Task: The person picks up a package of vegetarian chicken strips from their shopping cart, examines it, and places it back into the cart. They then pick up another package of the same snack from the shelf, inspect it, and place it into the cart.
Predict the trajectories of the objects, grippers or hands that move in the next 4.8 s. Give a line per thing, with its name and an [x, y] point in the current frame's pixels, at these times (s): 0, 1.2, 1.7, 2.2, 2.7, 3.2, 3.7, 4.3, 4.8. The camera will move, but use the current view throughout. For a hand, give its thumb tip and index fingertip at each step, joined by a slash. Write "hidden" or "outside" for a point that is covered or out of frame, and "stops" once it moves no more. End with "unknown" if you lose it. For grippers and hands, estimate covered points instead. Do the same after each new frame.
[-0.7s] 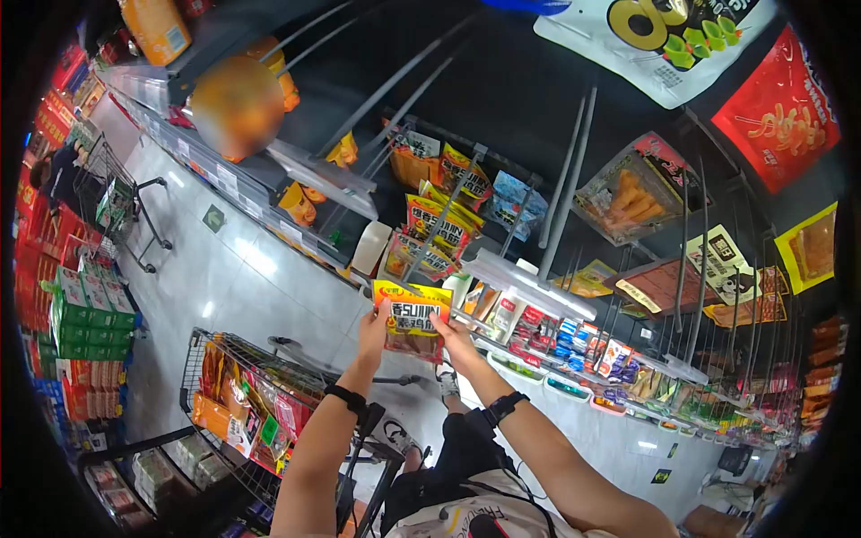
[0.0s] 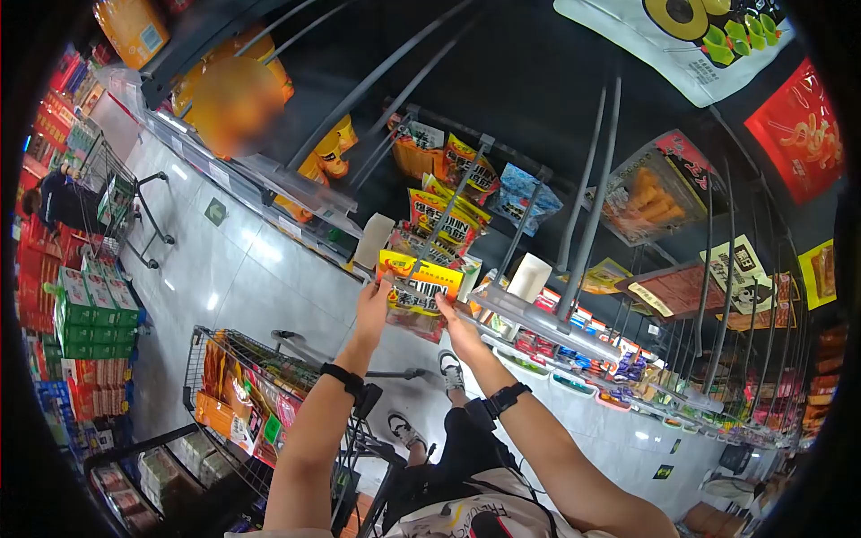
yellow-topped vegetarian chicken snack pack: [417, 293] [233, 504] [238, 511] [238, 511] [238, 511] [238, 511] [238, 511] [238, 511] hidden
clear silver-edged snack pack: hidden [240, 407] [240, 407] [240, 407] [240, 407] [245, 410] [238, 411] [256, 466] [257, 467]
green-trimmed clear snack pack: hidden [264, 438] [258, 448] [245, 427] [246, 451] [227, 452] [227, 452] [227, 452] [218, 439]
left hand: [387, 277]/[396, 282] [270, 470]/[274, 466] [275, 456]/[281, 452] [249, 423]/[253, 420] [247, 444]/[251, 437] [242, 422]/[245, 420] [249, 429]/[243, 425] [256, 495]/[234, 500] [271, 433]/[259, 419]
right hand: [440, 298]/[438, 294] [445, 383]/[444, 380] [442, 421]/[443, 419] [466, 428]/[465, 425] [463, 430]/[462, 428] [496, 418]/[496, 418] [470, 424]/[474, 420] [458, 425]/[462, 422] [461, 431]/[464, 428]

